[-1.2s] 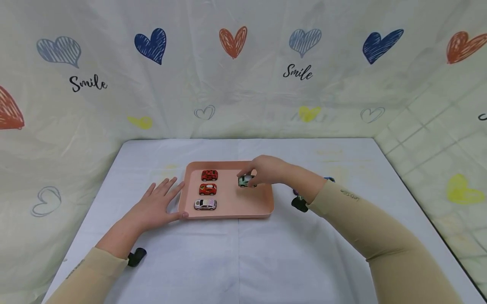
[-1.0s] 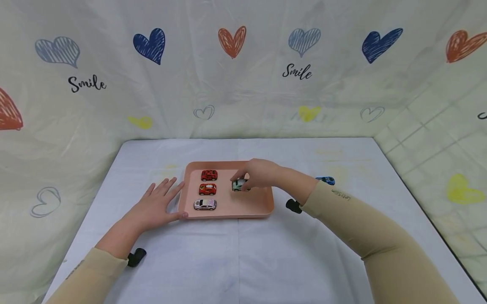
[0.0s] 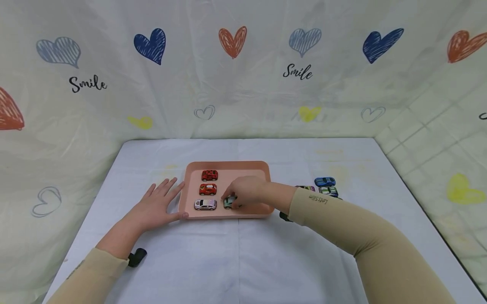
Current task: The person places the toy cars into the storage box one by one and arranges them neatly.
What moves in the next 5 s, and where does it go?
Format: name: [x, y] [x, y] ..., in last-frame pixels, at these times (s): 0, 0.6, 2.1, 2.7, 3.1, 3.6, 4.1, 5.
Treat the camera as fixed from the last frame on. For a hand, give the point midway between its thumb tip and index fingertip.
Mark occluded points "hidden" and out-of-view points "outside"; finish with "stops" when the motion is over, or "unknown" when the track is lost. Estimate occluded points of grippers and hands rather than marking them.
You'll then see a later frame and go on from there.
right hand: [233, 204] [235, 202] [238, 200] [255, 190] [277, 188] [301, 190] [308, 190] [306, 190]

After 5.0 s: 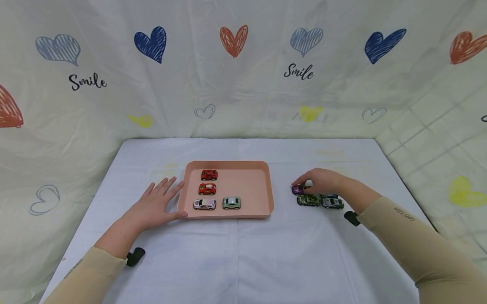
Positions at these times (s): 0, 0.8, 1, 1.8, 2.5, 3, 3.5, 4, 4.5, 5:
purple toy car: [302, 189] [299, 180] [296, 178] [264, 176] [240, 182] [232, 187] stops
right hand: [306, 190] [303, 180] [298, 178] [267, 177] [241, 183] [233, 188] stops

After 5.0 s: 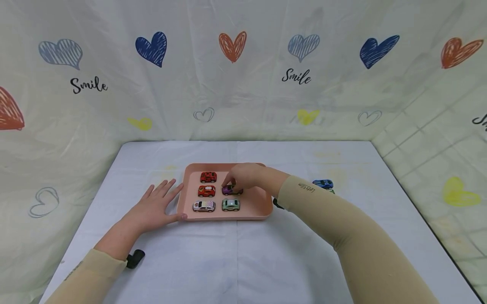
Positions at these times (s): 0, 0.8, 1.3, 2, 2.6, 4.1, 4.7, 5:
green camouflage toy car: [306, 202] [306, 202] [306, 202] [306, 202] [306, 202] [306, 201] [301, 191] [293, 187]
right hand: [234, 191] [236, 185] [248, 180] [273, 182] [297, 197] [309, 201] [304, 192] [297, 188]

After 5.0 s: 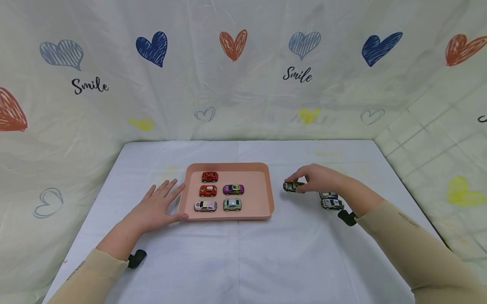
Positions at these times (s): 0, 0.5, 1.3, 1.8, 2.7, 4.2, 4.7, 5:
green camouflage toy car: [294, 187] [277, 178] [247, 171] [236, 173] [233, 177] stops
right hand: [298, 187] [280, 179] [249, 172] [238, 173] [236, 178] [237, 174] [243, 169] [254, 167]

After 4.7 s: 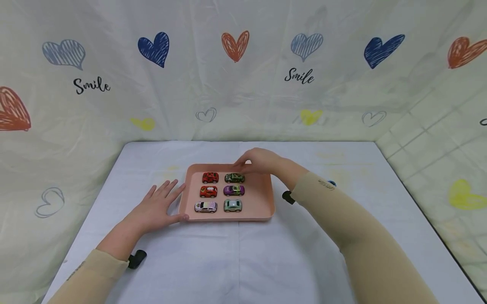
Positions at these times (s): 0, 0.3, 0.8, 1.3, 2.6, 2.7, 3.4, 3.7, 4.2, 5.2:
blue toy car: [331, 183] [331, 183] [331, 183] [331, 183] [326, 185] [326, 185] [325, 183] [325, 180] [319, 176] [282, 179]
right hand: [244, 170] [255, 168] [280, 173] [308, 180] [328, 185] [328, 185] [330, 184] [330, 180] [323, 176] [286, 179]

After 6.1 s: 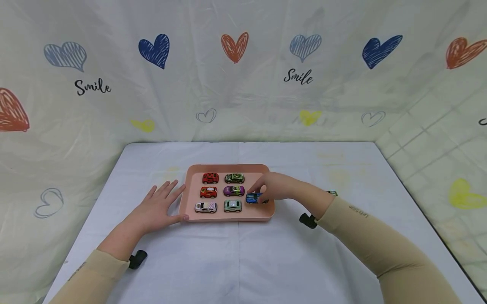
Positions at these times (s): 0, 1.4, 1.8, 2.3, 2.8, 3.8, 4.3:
right hand: [260, 199] [261, 207] [261, 206] [266, 197] [283, 196] [330, 196] [333, 196]

